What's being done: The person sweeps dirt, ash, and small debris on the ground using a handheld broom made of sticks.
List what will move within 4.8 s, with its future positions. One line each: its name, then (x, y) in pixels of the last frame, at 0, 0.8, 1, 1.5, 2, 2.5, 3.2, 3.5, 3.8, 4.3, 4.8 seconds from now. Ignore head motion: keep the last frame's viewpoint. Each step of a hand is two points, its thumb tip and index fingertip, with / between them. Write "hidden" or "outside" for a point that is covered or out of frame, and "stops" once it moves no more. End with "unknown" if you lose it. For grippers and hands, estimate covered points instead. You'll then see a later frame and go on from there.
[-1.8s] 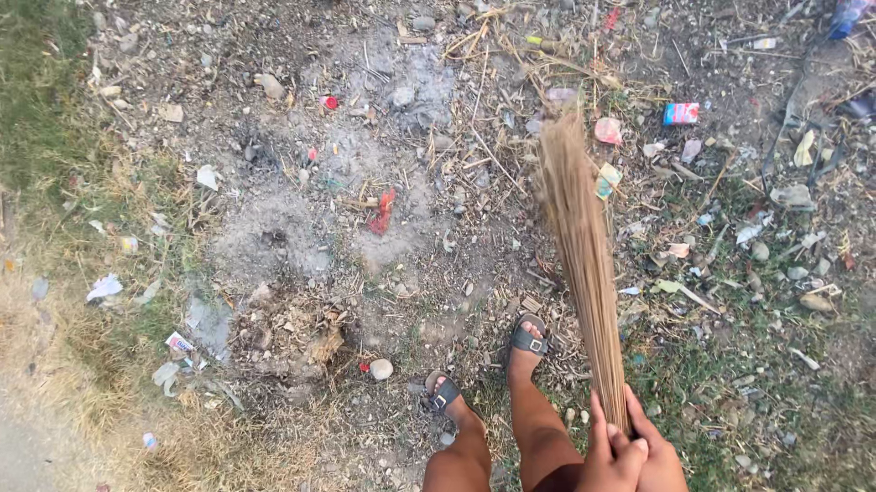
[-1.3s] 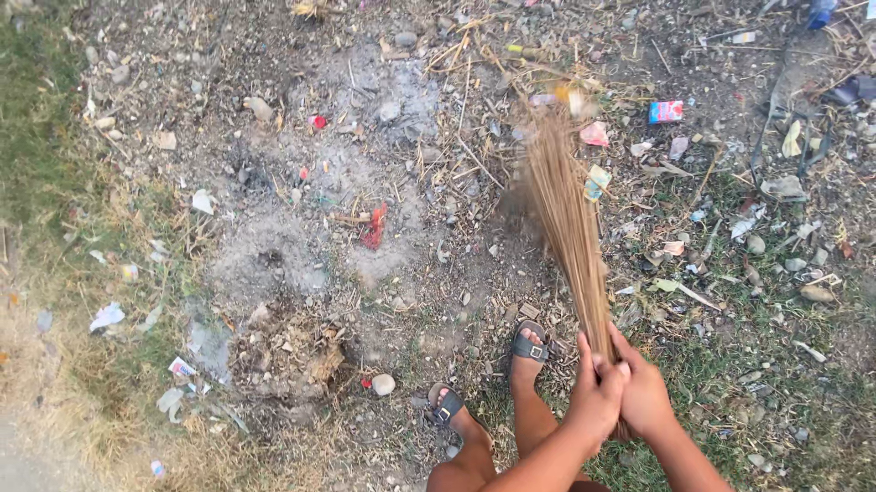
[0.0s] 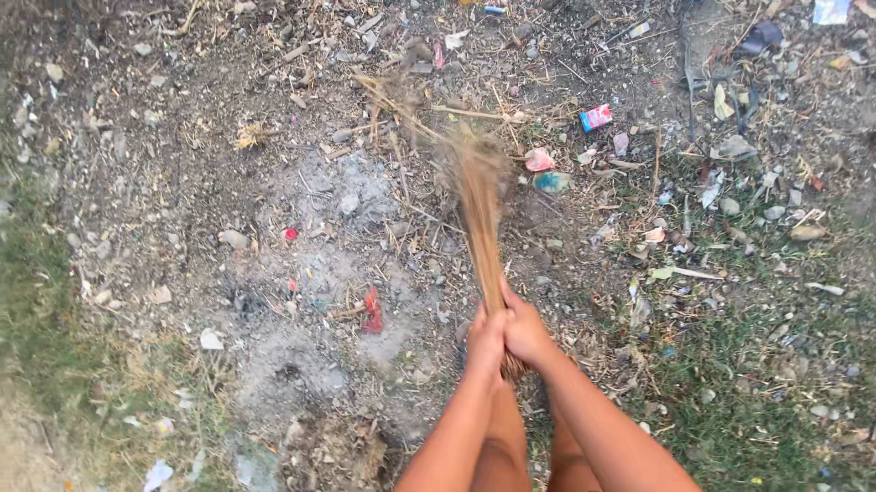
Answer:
stick broom: (483, 246) (420, 203) (456, 307) (511, 228) (500, 199) (629, 330) (622, 252) (687, 313) (583, 200) (615, 163) (664, 215)
small pink and blue carton: (595, 118) (595, 118) (595, 118) (595, 118) (595, 118) (595, 118) (595, 118) (595, 118) (595, 118) (597, 94) (544, 57)
teal and cream wrapper: (552, 182) (533, 159) (533, 159) (533, 159) (446, 117) (439, 129) stops
left hand: (513, 318)/(507, 298) (466, 340)/(450, 314) (467, 365)/(474, 356) (518, 339)/(508, 309) (541, 317)/(503, 289) (642, 392)/(635, 393) (668, 378)/(659, 372) (684, 398)/(684, 403) (642, 299)/(637, 292) (626, 250)/(629, 256) (657, 270)/(662, 281)
right hand: (502, 316)/(503, 280) (451, 344)/(467, 292) (459, 364)/(462, 333) (502, 332)/(527, 295) (515, 310)/(530, 269) (616, 383)/(621, 368) (648, 375)/(658, 338) (674, 400)/(695, 364) (633, 305)/(632, 268) (620, 256)/(631, 220) (646, 270)/(657, 245)

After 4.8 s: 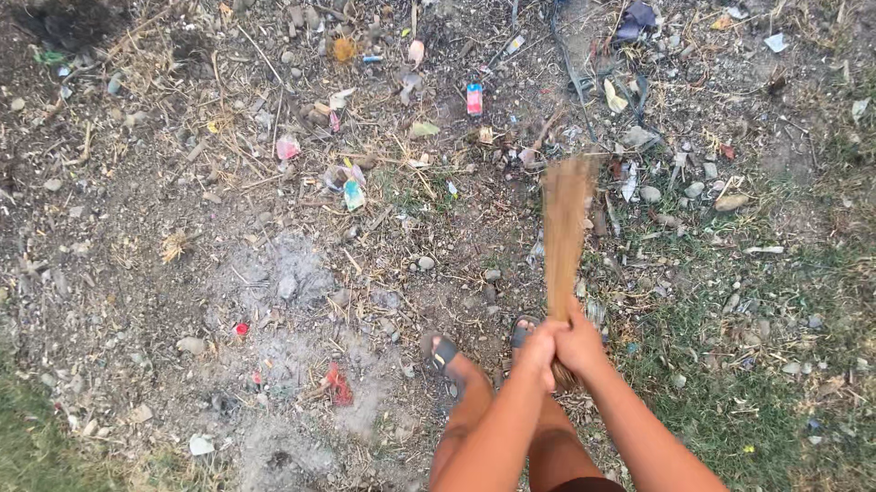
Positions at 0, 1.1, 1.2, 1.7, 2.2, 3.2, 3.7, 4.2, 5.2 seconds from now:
stick broom: (563, 260) (378, 163) (442, 222) (367, 182) (309, 190) (436, 247) (448, 207) (439, 163) (351, 185)
left hand: (565, 320)/(577, 324) (421, 275)/(433, 277) (445, 305)/(458, 313) (410, 288)/(424, 291) (380, 288)/(393, 285) (478, 274)/(500, 275) (491, 219)/(511, 222) (488, 221)/(504, 226) (446, 239)/(438, 247)
right hand: (556, 321)/(564, 290) (419, 285)/(429, 236) (439, 311)/(455, 271) (404, 294)/(418, 250) (373, 292)/(376, 244) (479, 281)/(477, 253) (500, 238)/(488, 206) (483, 231)/(474, 191) (439, 255)/(426, 217)

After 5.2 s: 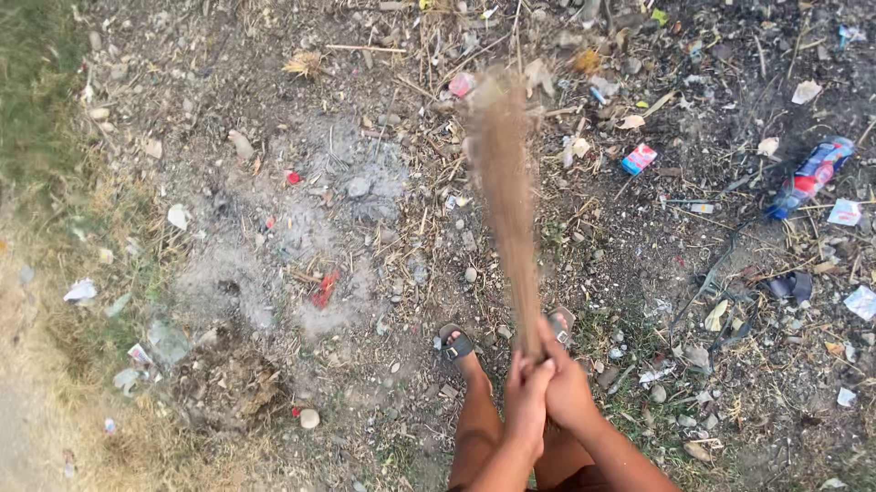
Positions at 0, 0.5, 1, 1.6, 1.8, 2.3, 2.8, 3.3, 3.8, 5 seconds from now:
stick broom: (515, 239) (540, 214) (447, 283) (514, 202) (425, 309) (463, 337) (503, 322) (520, 353) (483, 360) (443, 176)
left hand: (546, 367)/(525, 346) (512, 361)/(498, 331) (465, 378)/(456, 349) (496, 351)/(478, 318) (479, 380)/(462, 363) (529, 414)/(516, 393) (556, 391)/(521, 370) (577, 415)/(572, 400) (544, 412)/(519, 386) (449, 269)/(438, 245)
right hand: (526, 363)/(542, 322) (495, 358)/(523, 325) (455, 376)/(468, 343) (473, 347)/(498, 313) (467, 385)/(471, 351) (511, 419)/(517, 381) (541, 390)/(547, 356) (564, 416)/(558, 383) (528, 409)/(521, 387) (434, 267)/(452, 240)

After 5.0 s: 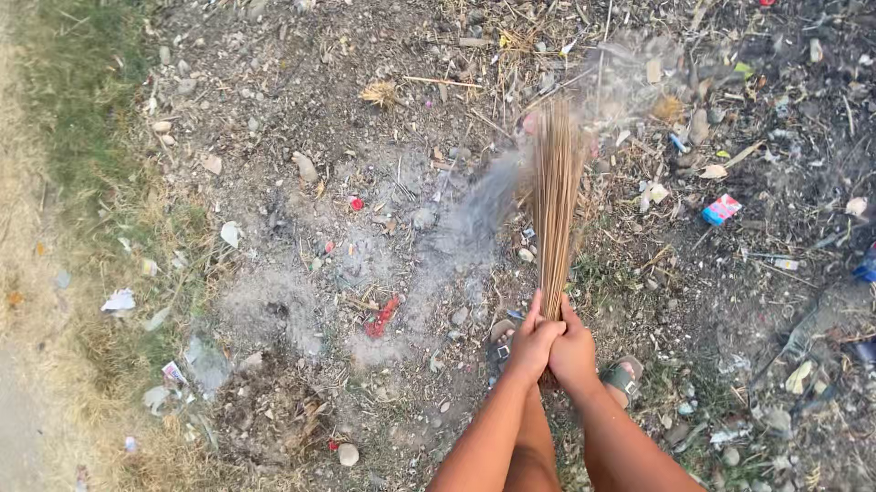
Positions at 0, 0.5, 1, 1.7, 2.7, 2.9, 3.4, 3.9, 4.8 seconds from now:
stick broom: (554, 225) (558, 204) (551, 195) (551, 237) (590, 212) (556, 317) (609, 251) (736, 171) (593, 214)
left hand: (558, 324)/(536, 294) (541, 291)/(526, 269) (535, 276)/(526, 256) (560, 342)/(534, 320) (590, 322)/(586, 309) (619, 369)/(611, 361) (639, 354)/(612, 326) (695, 277)/(675, 252) (647, 252)/(628, 244)
right hand: (545, 321)/(561, 292) (523, 294)/(547, 268) (520, 278)/(539, 253) (542, 347)/(558, 316) (576, 316)/(597, 287) (588, 374)/(589, 353) (612, 348)/(628, 318) (678, 267)/(706, 242) (619, 258)/(622, 243)

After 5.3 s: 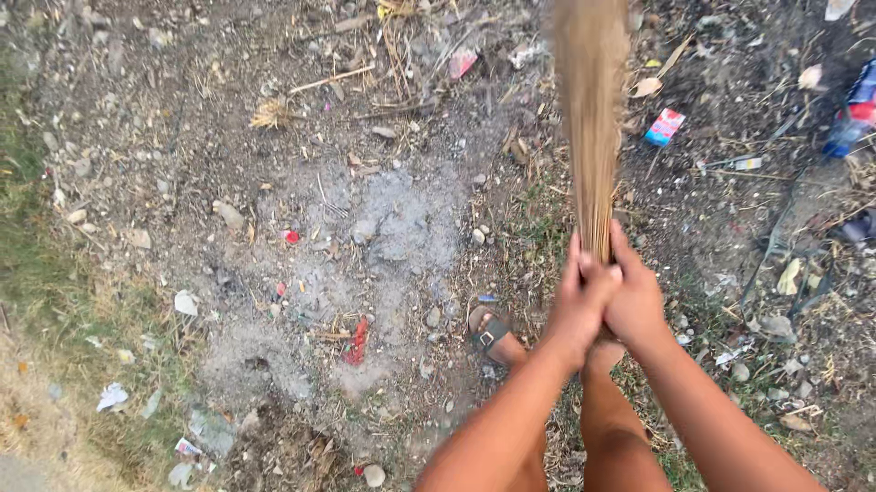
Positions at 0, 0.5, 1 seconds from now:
stick broom: (593, 144) (664, 157) (816, 119)
crumpled pink plastic cup: (463, 63) (500, 55) (500, 55)
left hand: (612, 271)/(576, 238) (675, 308)/(632, 265) (757, 310)/(744, 280)
right hand: (585, 262)/(611, 223) (649, 295)/(674, 259) (739, 292)/(791, 248)

